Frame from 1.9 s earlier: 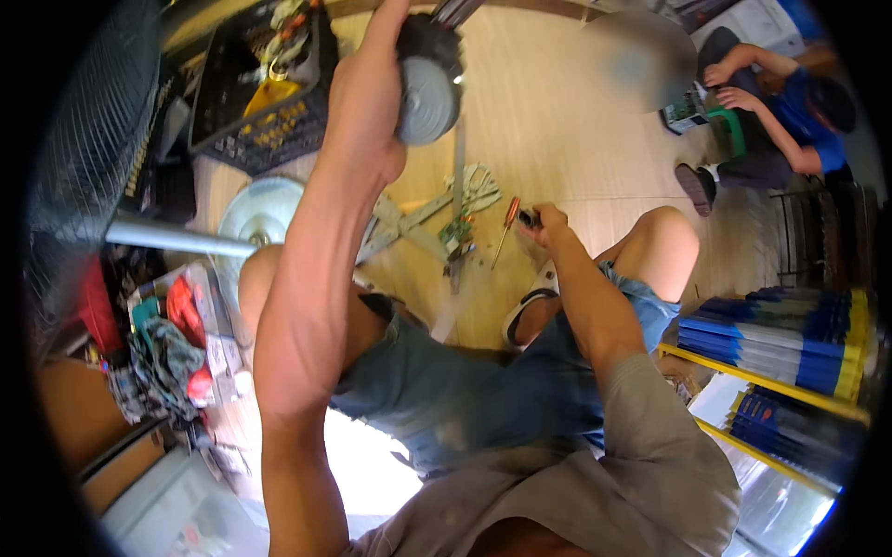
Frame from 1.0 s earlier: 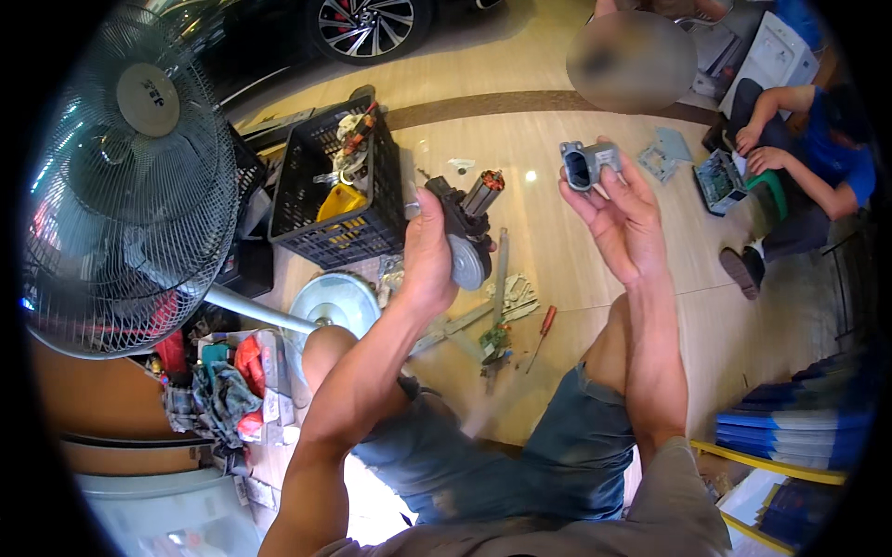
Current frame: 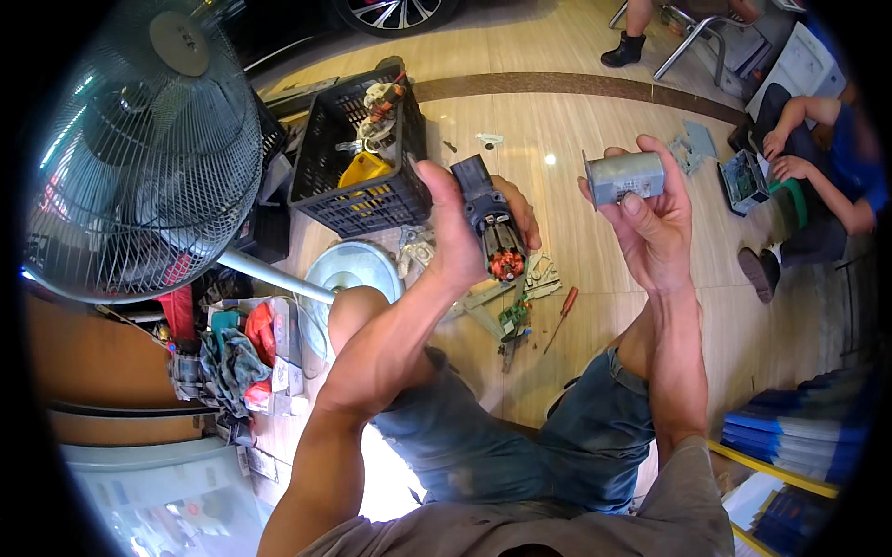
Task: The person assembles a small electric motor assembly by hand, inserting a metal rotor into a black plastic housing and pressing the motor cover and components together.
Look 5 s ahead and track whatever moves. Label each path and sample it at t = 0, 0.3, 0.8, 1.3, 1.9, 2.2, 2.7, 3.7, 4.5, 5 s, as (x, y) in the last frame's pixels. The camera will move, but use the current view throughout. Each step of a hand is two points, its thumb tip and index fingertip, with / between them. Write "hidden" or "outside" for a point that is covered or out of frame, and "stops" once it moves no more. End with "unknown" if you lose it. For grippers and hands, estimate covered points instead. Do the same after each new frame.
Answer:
black plastic gear housing with rotor: (489, 219) (491, 212) (508, 212) (514, 219) (509, 209) (513, 212) (520, 221) (515, 222) (520, 216) (527, 211)
silver metal motor cover: (624, 178) (609, 183) (647, 167) (644, 154) (632, 159) (567, 183) (579, 214) (576, 231) (570, 195) (579, 194)
left hand: (405, 174)/(512, 231) (409, 165)/(505, 219) (473, 143)/(515, 197) (484, 150)/(524, 200) (485, 145)/(523, 200) (493, 150)/(523, 206) (494, 166)/(532, 215) (468, 149)/(549, 187) (481, 143)/(540, 191) (490, 142)/(542, 176)
right hand: (629, 197)/(635, 136) (615, 203)/(620, 137) (650, 183)/(656, 132) (683, 160)/(645, 125) (637, 171)/(644, 122) (570, 200)/(588, 143) (559, 248)/(576, 163) (532, 274)/(546, 189) (565, 217)/(564, 140) (573, 221)/(584, 146)

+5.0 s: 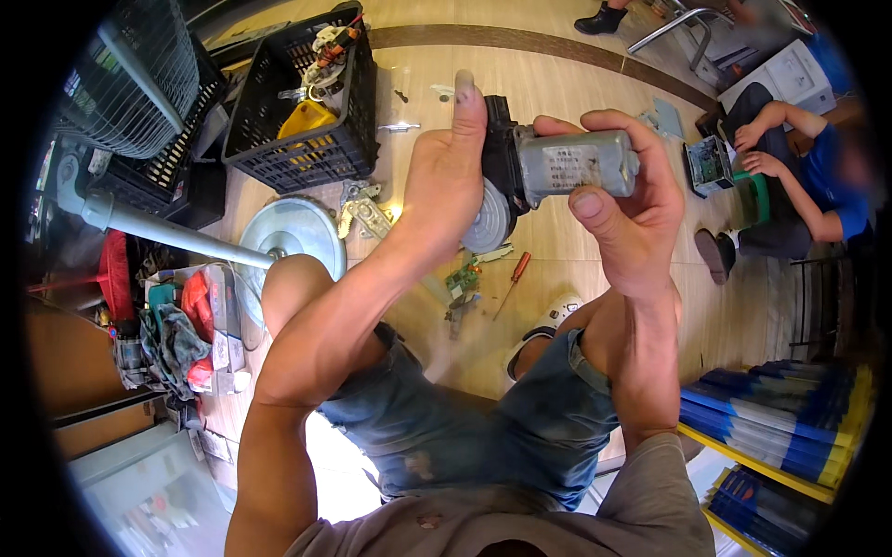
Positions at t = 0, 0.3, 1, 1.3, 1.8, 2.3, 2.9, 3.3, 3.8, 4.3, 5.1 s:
black plastic gear housing with rotor: (499, 174) (499, 170) (491, 157) (489, 155) (485, 155) (485, 157) (499, 170) (516, 172) (526, 178) (524, 179) (519, 178)
silver metal motor cover: (577, 164) (581, 159) (571, 174) (565, 179) (558, 173) (561, 172) (565, 171) (572, 181) stops
left hand: (466, 89)/(518, 134) (465, 83)/(518, 132) (447, 84)/(483, 167) (457, 99)/(461, 172) (468, 101)/(448, 168) (476, 98)/(463, 154) (499, 96)/(473, 160) (521, 105)/(494, 163) (533, 113)/(502, 165) (529, 111)/(499, 164) (524, 106)/(495, 162)
right hand: (568, 196)/(588, 109) (559, 191)/(590, 113) (530, 189)/(575, 111) (520, 204)/(552, 131) (523, 196)/(547, 137) (527, 174)/(542, 127) (579, 135)/(550, 136) (588, 130)/(557, 159) (594, 137)/(565, 160) (590, 136)/(564, 162) (593, 135)/(574, 171)

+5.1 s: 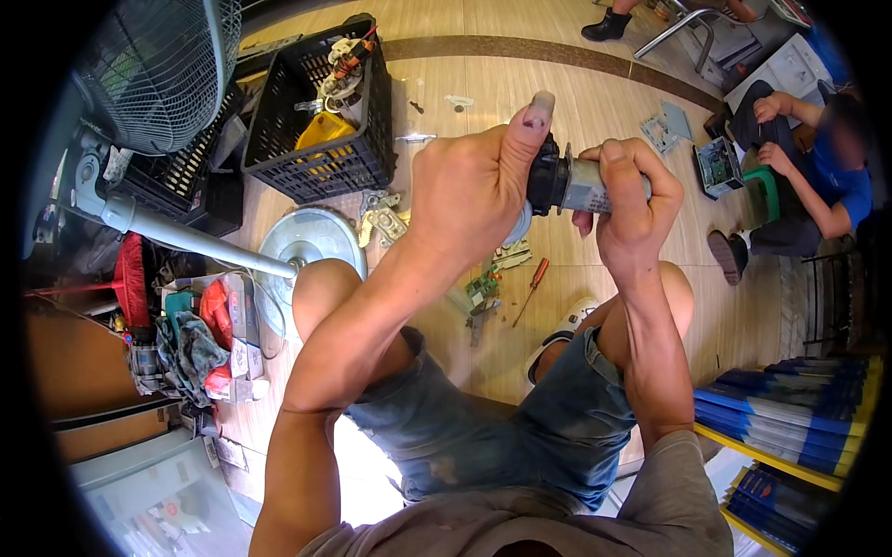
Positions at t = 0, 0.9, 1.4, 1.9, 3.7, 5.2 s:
black plastic gear housing with rotor: (544, 182) (545, 182) (533, 185) (517, 170) (519, 224) (574, 157)
silver metal motor cover: (596, 187) (598, 190) (583, 193) (575, 183) (588, 155) (628, 108)
left hand: (547, 114)/(520, 167) (546, 116)/(515, 174) (537, 117)/(504, 179) (522, 100)/(494, 169) (553, 159)/(560, 204) (539, 107)/(579, 122)
right hand: (611, 140)/(594, 174) (609, 144)/(597, 177) (596, 148)/(585, 181) (573, 140)/(557, 169) (624, 170)/(576, 132) (633, 115)/(603, 128)

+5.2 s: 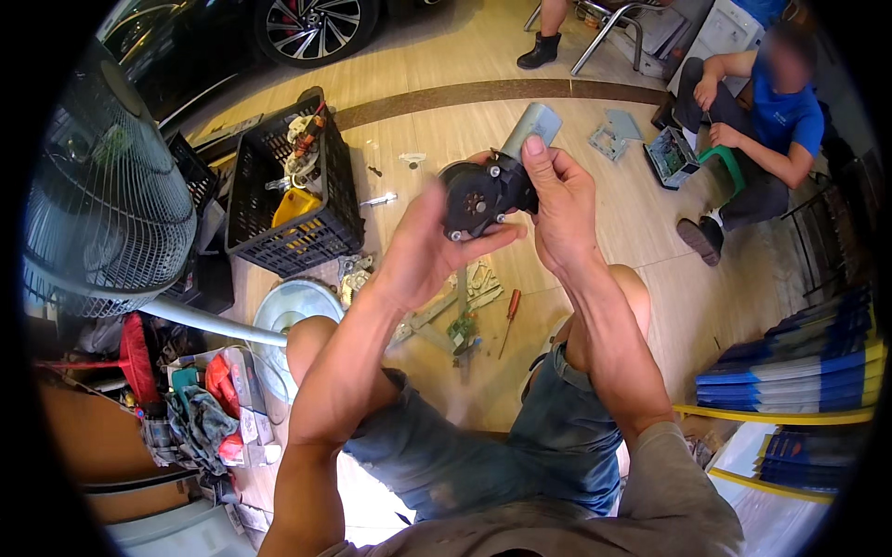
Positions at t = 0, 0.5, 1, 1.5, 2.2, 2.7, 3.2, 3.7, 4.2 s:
black plastic gear housing with rotor: (481, 195) (474, 195) (423, 173) (420, 177) (428, 190) (427, 197) (435, 198) stops
silver metal motor cover: (530, 135) (546, 151) (493, 185) (483, 207) (478, 231) (477, 240) (481, 240) stops
left hand: (433, 163)/(487, 162) (461, 184)/(469, 167) (389, 137)/(429, 138) (385, 126)/(433, 119) (407, 144)/(429, 157) (391, 155)/(420, 156) (412, 157)/(435, 167) stops
right hand: (532, 140)/(514, 159) (544, 142)/(532, 142) (490, 171)/(482, 171) (473, 205)/(457, 200) (444, 244)/(462, 254) (439, 255)/(469, 247) (443, 257)/(471, 255) (448, 255)/(476, 251) (451, 249)/(479, 246)

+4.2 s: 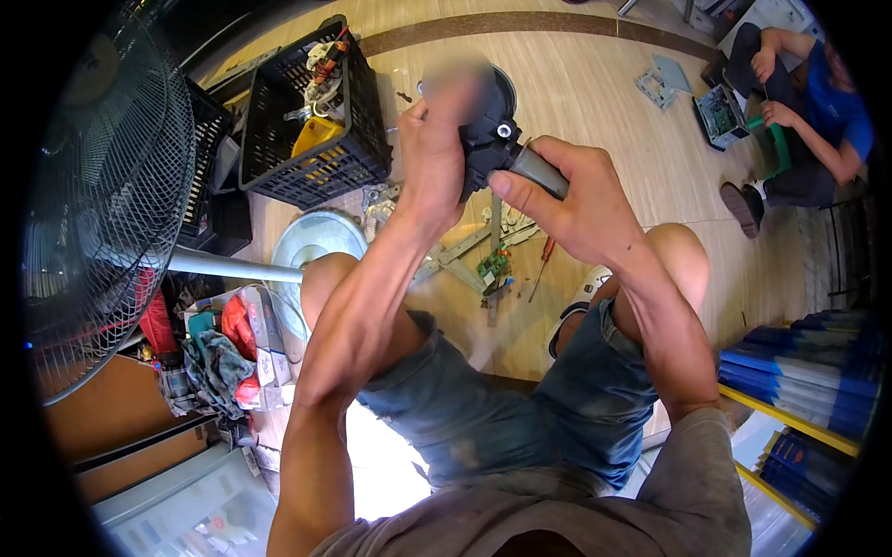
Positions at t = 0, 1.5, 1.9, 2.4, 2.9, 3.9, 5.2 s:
black plastic gear housing with rotor: (486, 123) (468, 107) (467, 112) (468, 110) (470, 111) (479, 107) (482, 129)
silver metal motor cover: (538, 173) (534, 160) (523, 151) (519, 158) (517, 160) (536, 128) (528, 92)
left hand: (462, 73)/(487, 87) (437, 54)/(466, 61) (437, 64)/(479, 79) (434, 63)/(474, 74) (439, 61)/(473, 75) (452, 72)/(503, 82) (460, 89)/(502, 93)
right hand: (497, 183)/(528, 181) (505, 173)/(518, 127) (522, 169)/(524, 105) (513, 174)/(527, 104) (517, 170)/(529, 94) (520, 158)/(536, 85) (530, 117)/(533, 62)

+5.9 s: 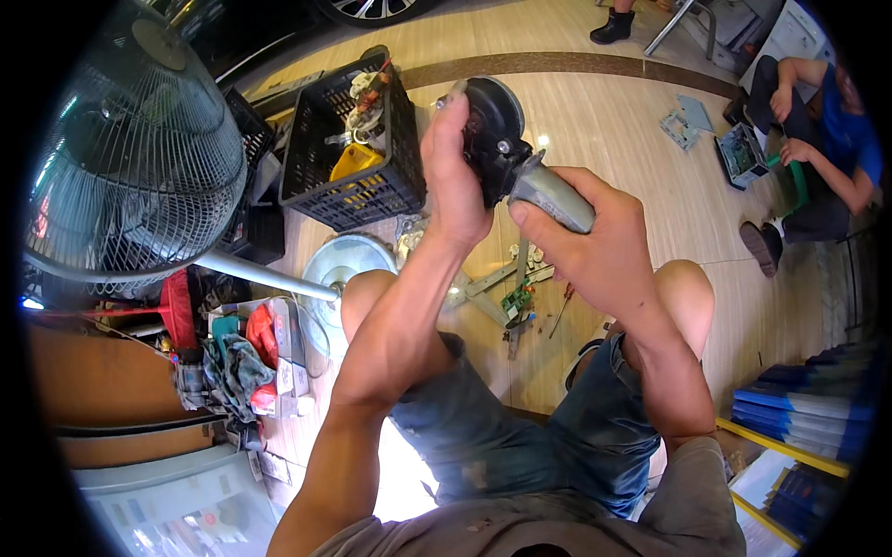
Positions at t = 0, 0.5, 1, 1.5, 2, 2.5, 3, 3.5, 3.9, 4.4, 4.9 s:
black plastic gear housing with rotor: (493, 136) (498, 142) (504, 146) (508, 145) (511, 142) (514, 164) (501, 174) (507, 174) (504, 179) (503, 188) (502, 175)
silver metal motor cover: (553, 196) (549, 206) (555, 210) (557, 208) (564, 204) (585, 198) (577, 201) (571, 188) (568, 194) (563, 206) (578, 194)
left hand: (445, 93)/(486, 104) (458, 99)/(486, 112) (467, 105)/(491, 130) (470, 99)/(499, 132) (475, 98)/(497, 114) (504, 111)/(523, 121) (494, 105)/(519, 114) (488, 105)/(505, 115) (475, 109)/(495, 120) (480, 119)/(493, 130) (471, 109)/(488, 118)
right hand: (527, 209)/(545, 185) (517, 215)/(536, 200) (527, 220)/(546, 201) (524, 216)/(546, 200) (530, 213)/(544, 188) (549, 219)/(553, 212) (550, 219)/(548, 210) (576, 144)/(560, 182) (585, 137)/(552, 183) (579, 152)/(556, 198) (583, 147)/(567, 187)

